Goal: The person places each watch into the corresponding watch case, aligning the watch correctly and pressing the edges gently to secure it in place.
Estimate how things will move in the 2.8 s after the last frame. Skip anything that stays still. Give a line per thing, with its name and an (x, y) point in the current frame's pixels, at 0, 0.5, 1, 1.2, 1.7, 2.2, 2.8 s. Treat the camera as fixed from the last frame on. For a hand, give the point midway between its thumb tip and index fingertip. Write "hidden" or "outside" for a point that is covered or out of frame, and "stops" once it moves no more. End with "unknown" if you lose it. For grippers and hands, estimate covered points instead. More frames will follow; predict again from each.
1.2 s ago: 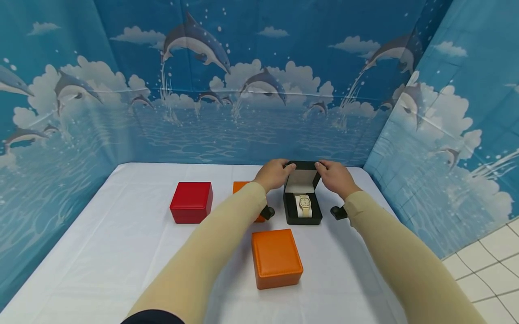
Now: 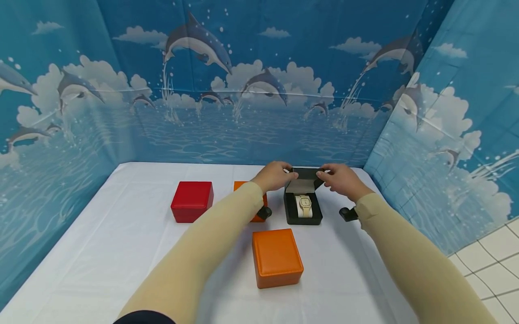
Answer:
left hand: (303, 172) (305, 180) (305, 185) (305, 187) (305, 196) (302, 201) (302, 202)
right hand: (326, 171) (326, 179) (327, 186) (327, 189) (327, 198) (326, 206) (327, 206)

